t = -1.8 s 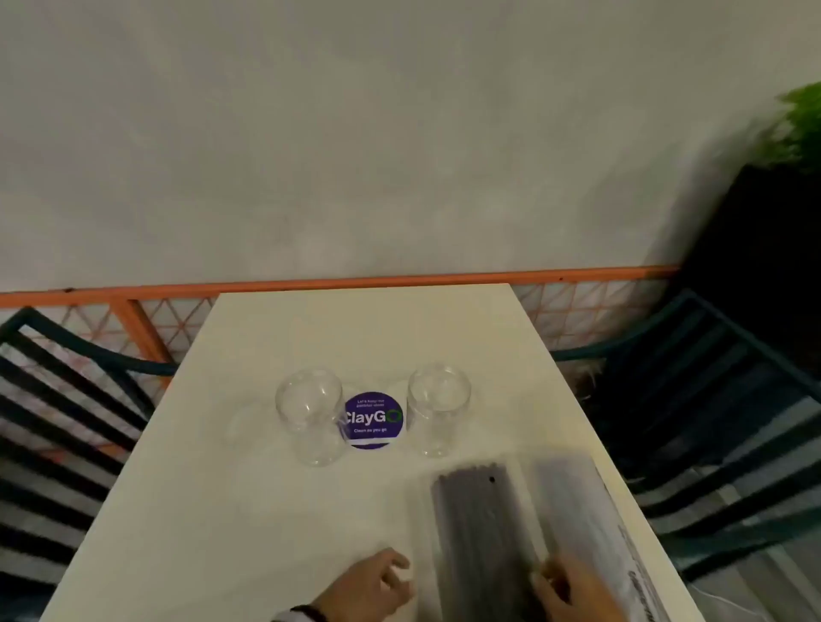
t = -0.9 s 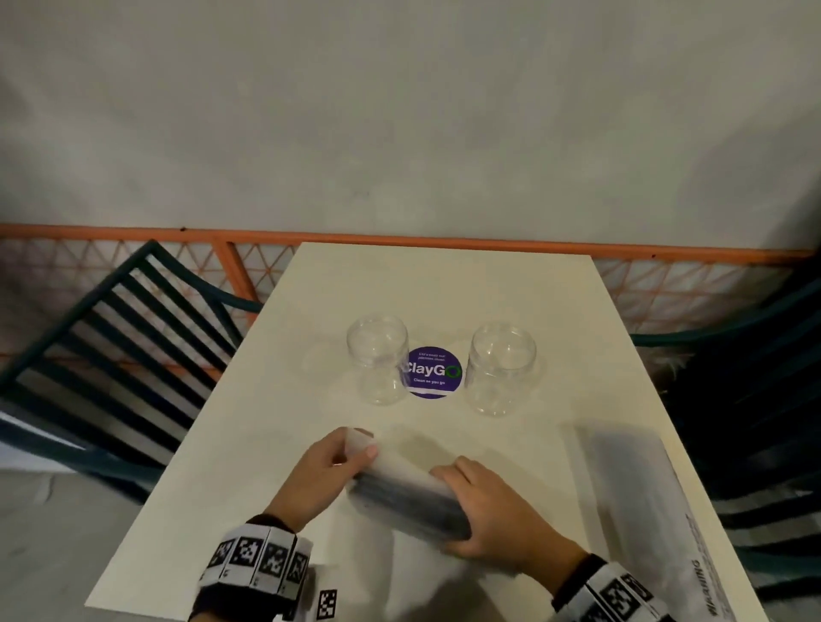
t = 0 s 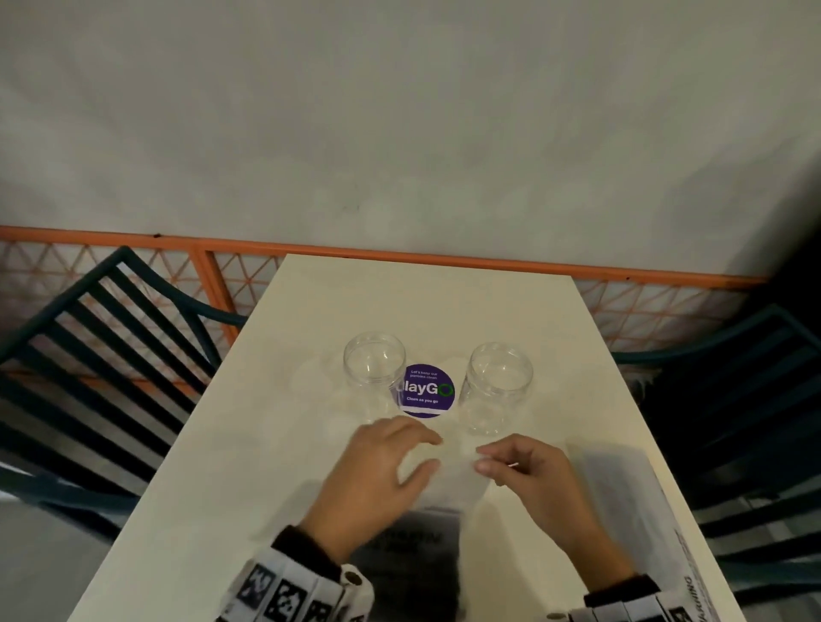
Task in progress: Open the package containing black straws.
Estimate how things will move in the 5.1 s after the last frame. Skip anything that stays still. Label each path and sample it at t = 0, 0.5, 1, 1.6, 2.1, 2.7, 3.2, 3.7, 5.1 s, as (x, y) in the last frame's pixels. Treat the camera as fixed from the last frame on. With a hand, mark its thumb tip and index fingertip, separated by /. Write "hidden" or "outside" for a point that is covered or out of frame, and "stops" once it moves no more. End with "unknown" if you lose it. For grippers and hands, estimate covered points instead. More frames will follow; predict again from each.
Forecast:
frosted plastic bag with printed logo: (410, 539) (416, 557) (405, 523) (411, 502) (415, 498) (406, 479) (409, 481) (403, 459) (395, 472)
bundle of black straws: (408, 564) (429, 571) (399, 559) (406, 540) (407, 547) (403, 512) (402, 537) (397, 486) (389, 502)
left hand: (439, 463)/(443, 444) (474, 470)/(473, 471) (394, 452)/(397, 459) (337, 435)/(329, 436) (354, 439)/(364, 438) (350, 440)/(336, 407) (351, 431)/(363, 431) (322, 423)/(329, 415) (341, 442)/(332, 404)
right hand: (474, 469)/(478, 459) (481, 470)/(478, 473) (508, 454)/(508, 456) (524, 447)/(524, 450) (490, 449)/(492, 451) (482, 441)/(490, 429) (476, 440)/(474, 427) (496, 416)/(478, 413) (480, 440)/(484, 436)

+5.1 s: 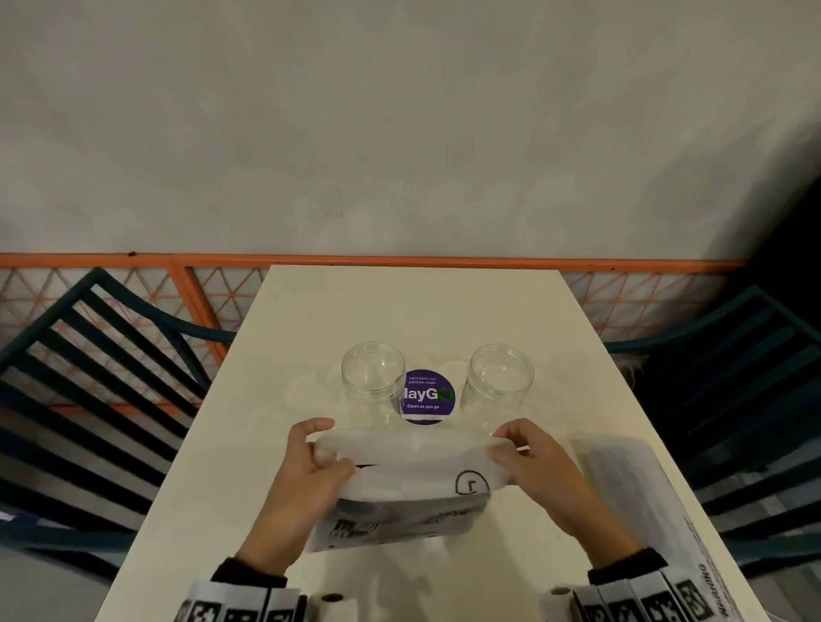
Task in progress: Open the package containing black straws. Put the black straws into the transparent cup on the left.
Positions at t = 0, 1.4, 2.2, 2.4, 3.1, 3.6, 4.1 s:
frosted plastic bag with printed logo: (408, 487) (412, 486) (414, 507) (393, 501) (395, 472) (412, 492) (415, 489)
bundle of black straws: (404, 519) (409, 511) (414, 527) (393, 508) (386, 460) (406, 477) (412, 474)
left hand: (349, 462)/(337, 423) (342, 480)/(326, 455) (338, 490)/(344, 491) (335, 472)/(334, 485) (372, 470)/(368, 427) (340, 473)/(345, 460) (347, 459)/(351, 462)
right hand: (491, 447)/(494, 443) (497, 457)/(497, 452) (493, 461)/(496, 459) (433, 467)/(420, 460) (405, 485)/(399, 456) (432, 491)/(425, 473) (448, 485)/(436, 460)

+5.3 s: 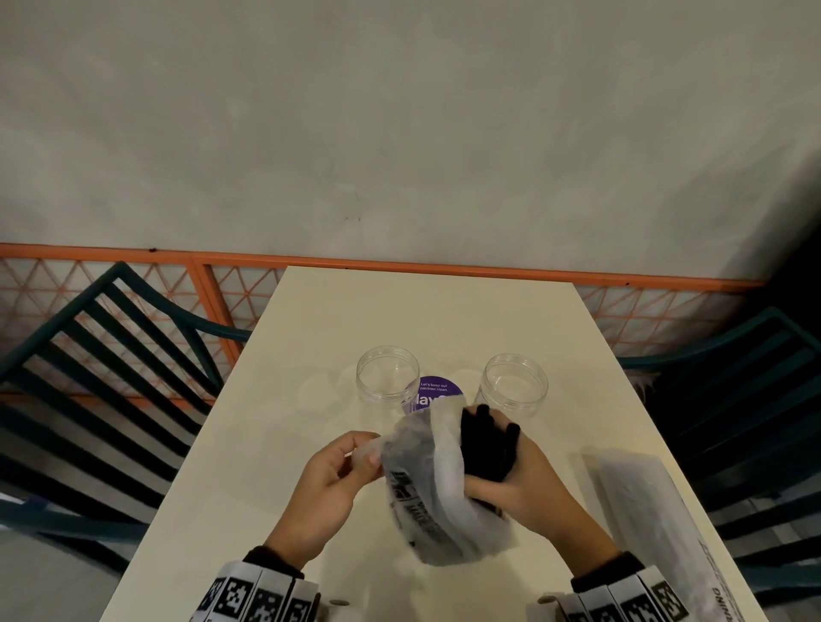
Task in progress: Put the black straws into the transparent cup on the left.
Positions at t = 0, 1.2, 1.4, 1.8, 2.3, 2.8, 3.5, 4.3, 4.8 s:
frosted plastic bag with printed logo: (434, 494) (428, 505) (425, 507) (413, 499) (413, 523) (413, 530) (415, 532) (421, 502) (435, 482)
bundle of black straws: (468, 462) (473, 469) (464, 464) (455, 462) (448, 467) (445, 473) (440, 464) (416, 427) (430, 412)
left hand: (388, 452)/(391, 458) (411, 509)/(417, 446) (402, 476)/(396, 489) (387, 463)/(391, 431) (395, 485)/(386, 481) (381, 500)/(396, 489) (390, 499)/(392, 482) (385, 459)/(371, 450) (428, 470)/(399, 476)
right hand: (451, 480)/(458, 417) (448, 498)/(456, 435) (439, 494)/(448, 431) (439, 529)/(449, 431) (432, 552)/(427, 469) (447, 551)/(430, 476) (435, 543)/(418, 484) (459, 500)/(453, 462) (458, 470)/(469, 473)

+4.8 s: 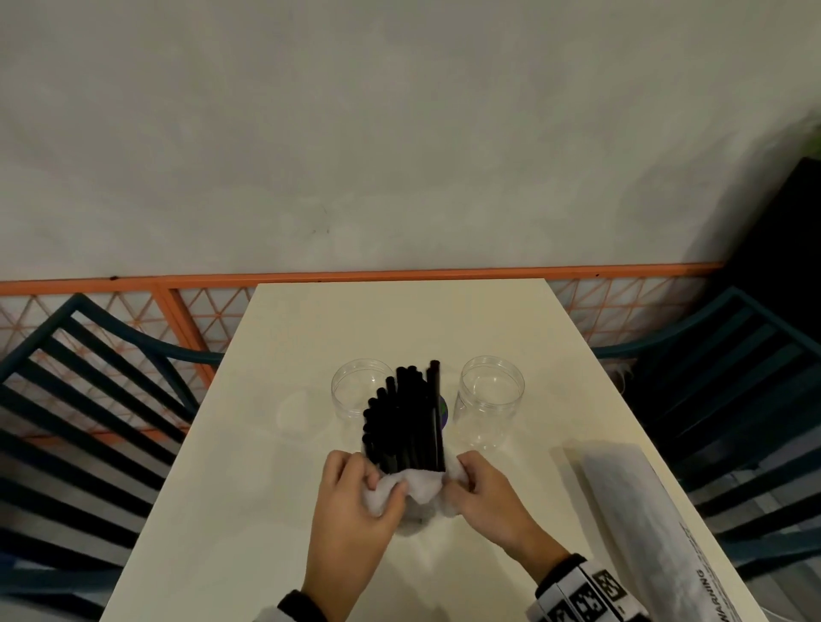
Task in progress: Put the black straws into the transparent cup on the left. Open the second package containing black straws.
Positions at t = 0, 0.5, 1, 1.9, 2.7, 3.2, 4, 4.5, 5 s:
frosted plastic bag with printed logo: (416, 496) (426, 495) (423, 495) (445, 484) (420, 265) (377, 293) (355, 307) (317, 282) (327, 502)
bundle of black straws: (405, 426) (399, 429) (395, 431) (429, 414) (378, 340) (364, 370) (369, 385) stops
left hand: (406, 486)/(376, 496) (420, 518)/(431, 500) (403, 497)/(422, 477) (445, 434)/(456, 405) (399, 376)/(339, 337) (387, 387)/(342, 373) (327, 362)/(328, 346) (307, 347)/(302, 338) (249, 526)/(242, 513)
right hand: (439, 481)/(451, 482) (444, 468)/(440, 455) (426, 508)/(434, 453) (429, 503)/(433, 470) (398, 321)/(388, 309) (360, 375)/(351, 364) (407, 377)/(400, 356) (379, 355)/(382, 328) (383, 446)/(394, 446)

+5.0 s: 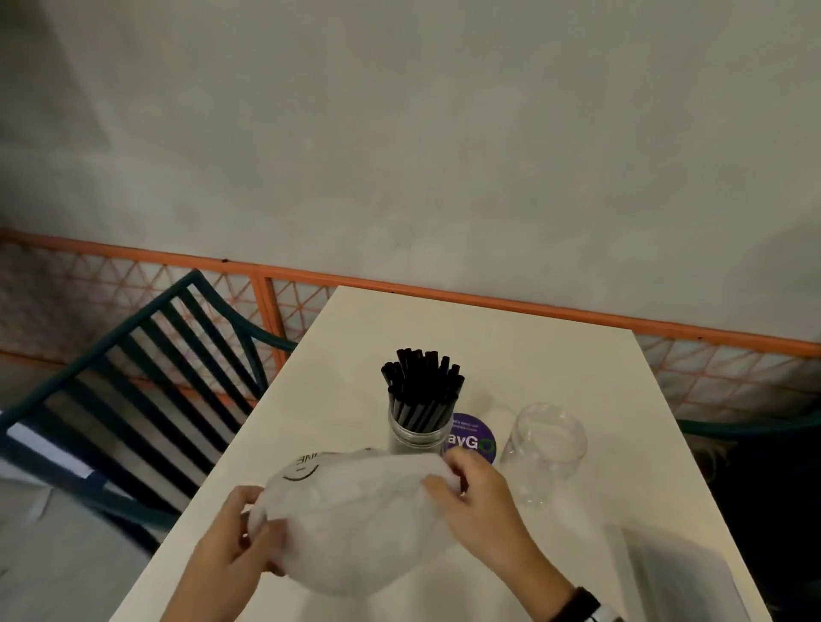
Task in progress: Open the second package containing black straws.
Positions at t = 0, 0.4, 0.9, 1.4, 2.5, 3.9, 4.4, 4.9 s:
frosted plastic bag with printed logo: (357, 517) outside (325, 611) (276, 573) (328, 555) (395, 552) stops
black-zip package of black straws: (680, 577) (680, 577) (680, 577) (680, 577) outside (489, 619) (491, 605) outside
left hand: (285, 515)/(281, 501) (313, 603)/(303, 605) (262, 566)/(269, 564) (219, 595)/(219, 593) (326, 600)/(338, 567) (456, 529)/(471, 518) (457, 500)/(469, 493) (747, 566)/(718, 533)
right hand: (421, 474)/(432, 478) (418, 577)/(416, 561) (419, 585)/(420, 568) outside/(385, 580) outside (641, 597)/(629, 588) (658, 591)/(655, 588) (706, 555)/(705, 550)

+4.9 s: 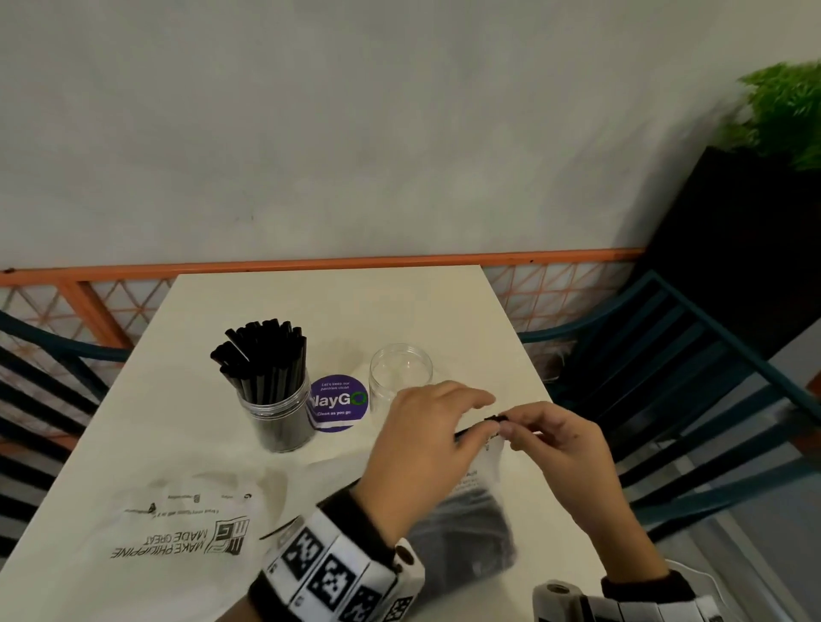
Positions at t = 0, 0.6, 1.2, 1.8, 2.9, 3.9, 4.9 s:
black-zip package of black straws: (443, 526) (467, 489) (443, 471) (443, 472) (418, 468) (396, 439) (399, 457)
left hand: (505, 423)/(497, 407) (446, 420)/(442, 431) (350, 416)/(351, 419) (357, 430)/(367, 426) (338, 426)/(347, 420) (347, 437)/(331, 403) (322, 421)/(334, 416)
right hand: (500, 427)/(497, 423) (544, 393)/(539, 395) (533, 387)/(533, 393) (514, 420)/(507, 412) (497, 412)/(482, 412) (488, 421)/(490, 433) (499, 410)/(489, 415)

